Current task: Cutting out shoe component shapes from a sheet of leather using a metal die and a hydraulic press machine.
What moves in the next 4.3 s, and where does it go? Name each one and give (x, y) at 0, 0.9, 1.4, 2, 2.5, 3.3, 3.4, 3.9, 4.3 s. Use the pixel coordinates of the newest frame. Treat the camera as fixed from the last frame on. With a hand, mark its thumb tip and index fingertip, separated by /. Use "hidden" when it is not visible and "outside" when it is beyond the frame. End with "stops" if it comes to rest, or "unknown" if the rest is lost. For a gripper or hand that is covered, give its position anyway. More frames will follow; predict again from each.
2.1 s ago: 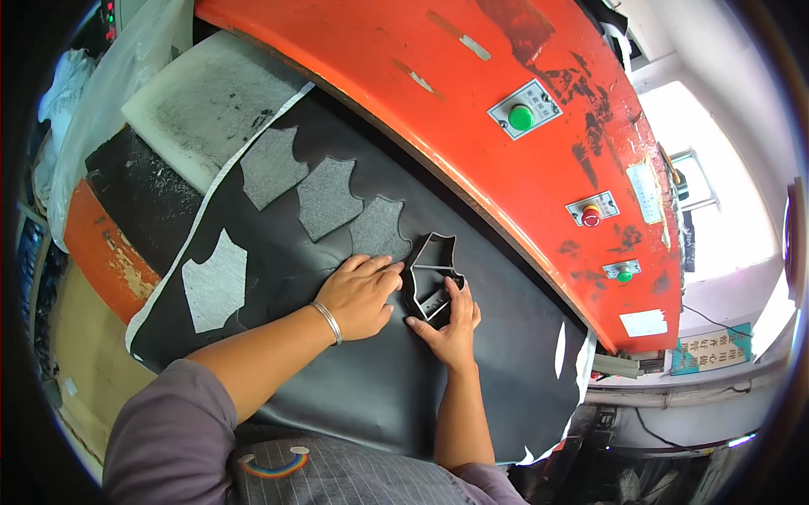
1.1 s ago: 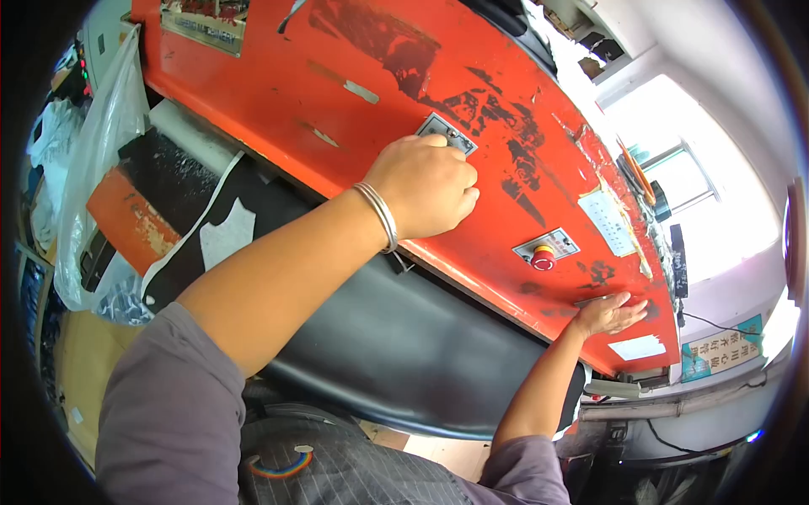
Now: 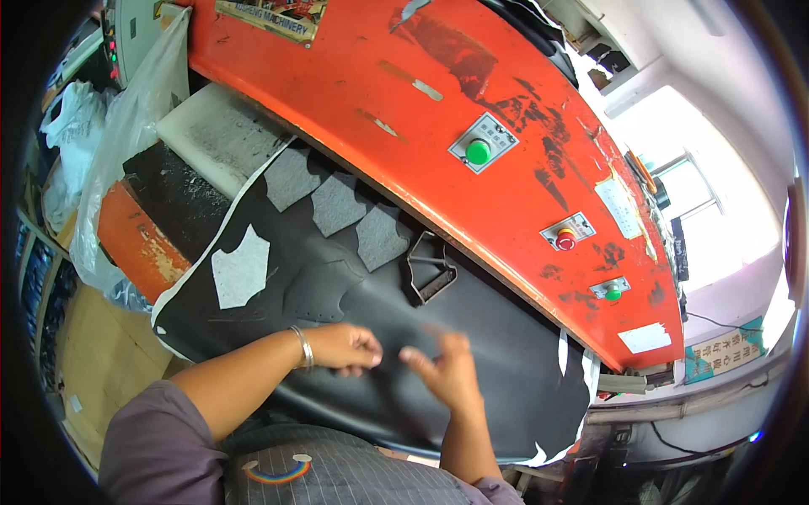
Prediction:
metal cutting die: (430, 268) (403, 351) (458, 318) (462, 320) (488, 297) (488, 297) (488, 297) (488, 297) (473, 308)
black leather sheet: (379, 316) (409, 364) (409, 364) (409, 364) (409, 364) (409, 364) (442, 308) (437, 321) (432, 407)
left hand: (378, 366)/(375, 362) (409, 324)/(407, 308) (382, 322)/(384, 302) (426, 341)/(431, 334) (440, 312)/(441, 299) (471, 335)/(452, 339) (464, 345)/(449, 349) (440, 382)/(431, 388) (452, 324)/(445, 323)
right hand: (400, 353)/(423, 331) (408, 364)/(409, 333) (443, 331)/(463, 312) (440, 357)/(473, 327) (484, 331)/(521, 303) (487, 345)/(487, 342) (469, 351)/(470, 356) (445, 386)/(453, 389) (448, 323)/(470, 307)

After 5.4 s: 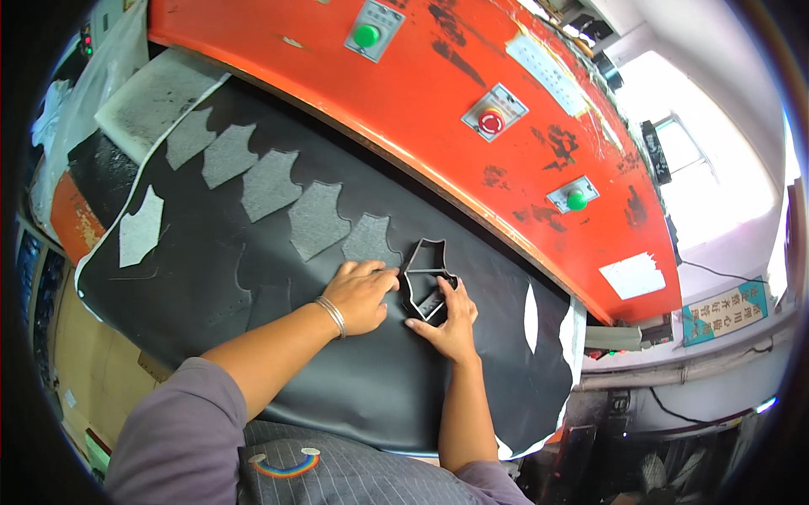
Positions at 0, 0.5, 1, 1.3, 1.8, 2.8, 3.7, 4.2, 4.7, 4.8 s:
metal cutting die: (427, 280) (438, 266) (450, 211) (450, 211) (450, 211) (442, 316) (472, 289) (484, 256) hidden hidden
black leather sheet: (354, 347) (354, 347) (354, 347) (354, 347) (402, 251) (375, 303) stops
black cut leather piece: hidden hidden hidden hidden hidden (467, 295) (386, 345) (467, 114) stops
left hand: (381, 308)/(390, 286) (396, 287)/(406, 261) (372, 46)/(367, 54) (395, 102)/(375, 111) (414, 285)/(407, 292) (439, 284)/(434, 281) (318, 313)/(302, 314) (338, 192)/(323, 186) (390, 38)/(365, 52) (413, 100)/(389, 109)
right hand: (408, 326)/(442, 279) (420, 306)/(449, 265) (593, 174)/(617, 171) (566, 188)/(580, 180) (421, 312)/(431, 312) (446, 326)/(445, 302) (459, 330)/(483, 297) (472, 292)/(497, 258) (585, 199)/(590, 201) (551, 221)/(553, 224)

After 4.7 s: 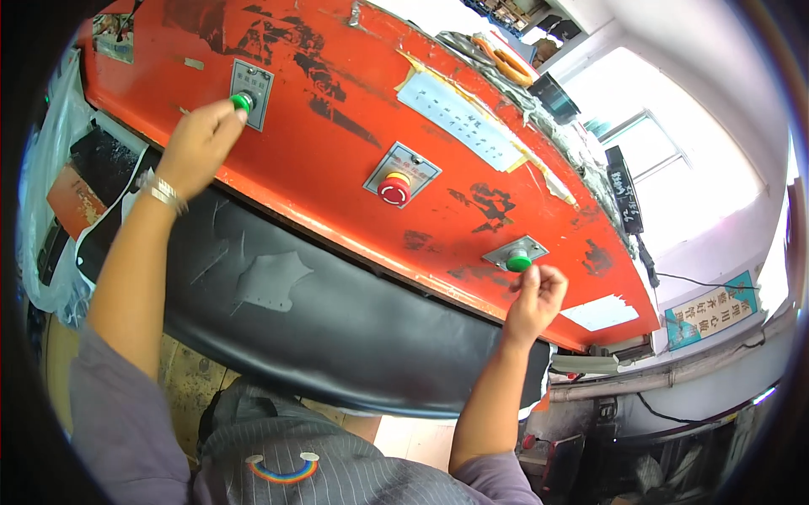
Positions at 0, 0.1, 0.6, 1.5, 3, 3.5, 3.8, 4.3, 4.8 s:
metal cutting die: hidden hidden hidden (407, 347) (444, 362) (448, 371) (449, 371) (452, 333) (461, 310)
black leather sheet: (348, 322) (348, 322) (361, 311) (340, 396) stops
left hand: (247, 113)/(224, 138) (285, 188)/(259, 206) (366, 346)/(353, 356) (382, 355)/(376, 347) (305, 406)/(288, 391) (423, 405)/(427, 378) (423, 406)/(428, 382) (423, 354)/(428, 327) (253, 56)/(196, 46)
right hand: (529, 268)/(536, 269) (484, 295)/(488, 296) (368, 359)/(379, 363) (396, 383)/(418, 360) (427, 389)/(454, 366) (440, 415)/(466, 377) (443, 415)/(466, 380) (450, 380)/(475, 339) (514, 253)/(532, 250)

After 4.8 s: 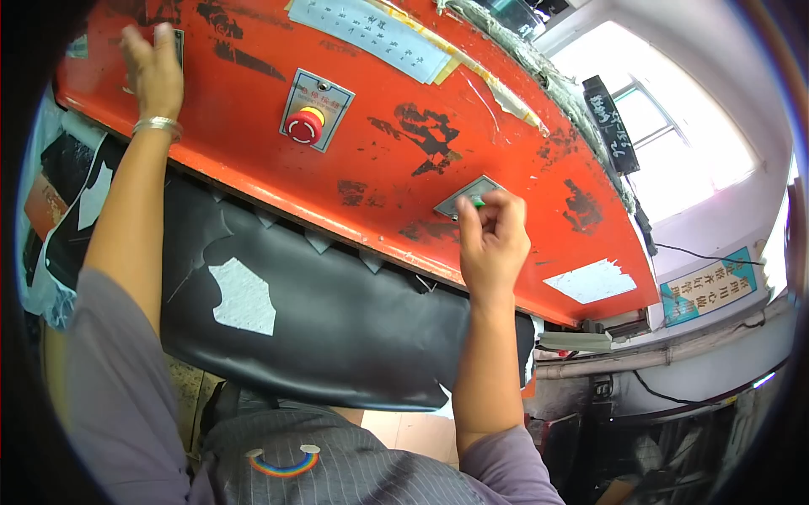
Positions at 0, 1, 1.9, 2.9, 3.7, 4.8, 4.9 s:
metal cutting die: (425, 283) (425, 283) (413, 440) (321, 406) (318, 394) stops
black leather sheet: (316, 309) (320, 320) (236, 331) stops
white-backed cut leather piece: (94, 197) (94, 197) (94, 197) (75, 310) (146, 336) hidden hidden
black cut leather piece: (202, 234) (202, 234) (202, 234) (202, 234) (172, 379) hidden hidden
black cut leather piece: hidden hidden (373, 427) (222, 431) (222, 431) hidden hidden
bunch of cut leather pieces: hidden hidden hidden hidden hidden (240, 435) (257, 446)
left hand: (155, 28)/(117, 34) (333, 386)/(329, 390) (384, 436)/(379, 436) (71, 349)/(57, 335) (112, 339)/(106, 309) (255, 455)/(251, 424) (283, 468)/(269, 431)
right hand: (461, 208)/(486, 204) (339, 411)/(362, 411) (430, 468)/(408, 443) (285, 466)/(283, 437) (148, 405)/(169, 374) (248, 455)/(266, 421) (275, 473)/(282, 428)

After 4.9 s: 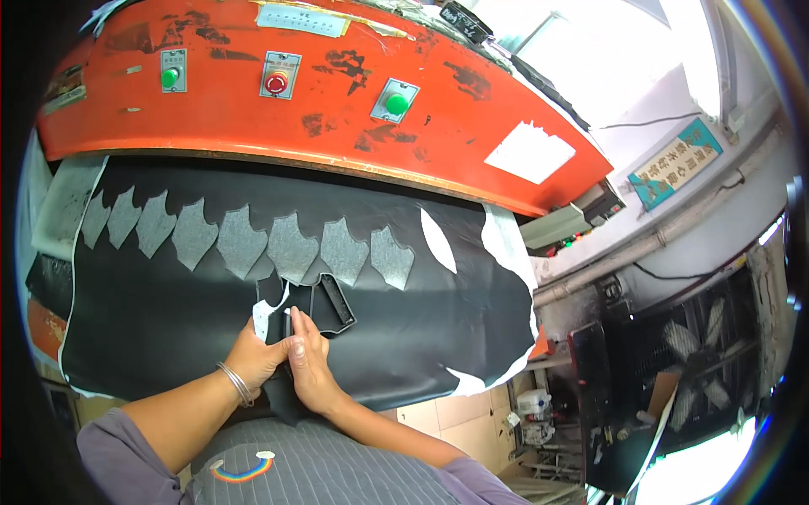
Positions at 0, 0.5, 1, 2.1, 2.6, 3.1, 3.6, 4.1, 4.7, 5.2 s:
metal cutting die: (331, 306) (331, 306) (344, 301) (371, 220) outside hidden hidden hidden hidden hidden
black leather sheet: (253, 284) (253, 284) (253, 284) (253, 284) (243, 302) (226, 312) (233, 317) (241, 311) (304, 319) (304, 319)
metal scissors: hidden hidden hidden hidden hidden outside outside outside (489, 232) (542, 265)
bunch of cut leather pieces: (276, 326) (266, 408) outside hidden hidden hidden hidden hidden hidden hidden
left hand: (300, 338)/(287, 314) (265, 407)/(246, 384) outside (163, 414)/(136, 394) (184, 385)/(171, 379) (178, 387)/(175, 388) (175, 386)/(172, 388) (199, 387)/(194, 380) (330, 353)/(328, 345) (484, 255)/(473, 245)
right hand: (294, 344)/(298, 311) (289, 374)/(271, 343) (346, 357)/(339, 311) (352, 307)/(384, 260) outside outside outside outside (493, 257)/(518, 226) (543, 274)/(549, 269)

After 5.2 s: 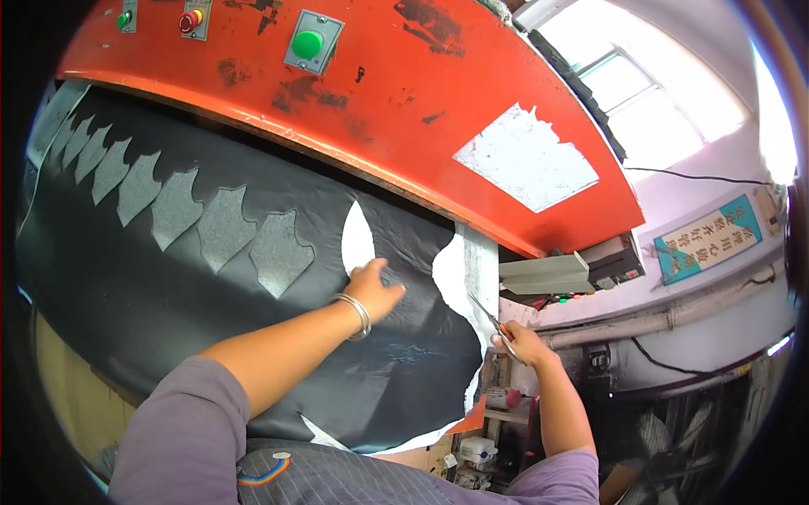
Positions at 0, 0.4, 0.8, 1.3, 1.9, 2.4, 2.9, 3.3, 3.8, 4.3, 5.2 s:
black leather sheet: (253, 297) (285, 310) (295, 319) (260, 315) (248, 321) (232, 319) (210, 314) (206, 316) (197, 312) (184, 317) (174, 323)
metal scissors: (496, 326) (487, 295) (486, 295) (484, 295) (455, 288) (494, 306) (461, 302) (436, 291) (406, 294) (393, 294) (368, 277)
left hand: (398, 289)/(390, 270) (447, 343)/(460, 327) (462, 345)/(460, 344) (455, 352)/(461, 350) (438, 367)/(443, 367) (415, 368)/(418, 365) (404, 382)/(409, 378) (404, 393)/(409, 388) (398, 414)/(402, 410) (390, 435)/(394, 430) (361, 466)/(366, 461)
right hand: (491, 340)/(507, 333) (484, 317)/(494, 297) (487, 321)/(497, 295) (482, 316)/(479, 298) (453, 303)/(470, 299) (494, 320)/(508, 315) (464, 312)/(474, 324) (434, 302)/(457, 317) (399, 307)/(429, 314) (383, 305)/(424, 301) (359, 300)/(390, 291)

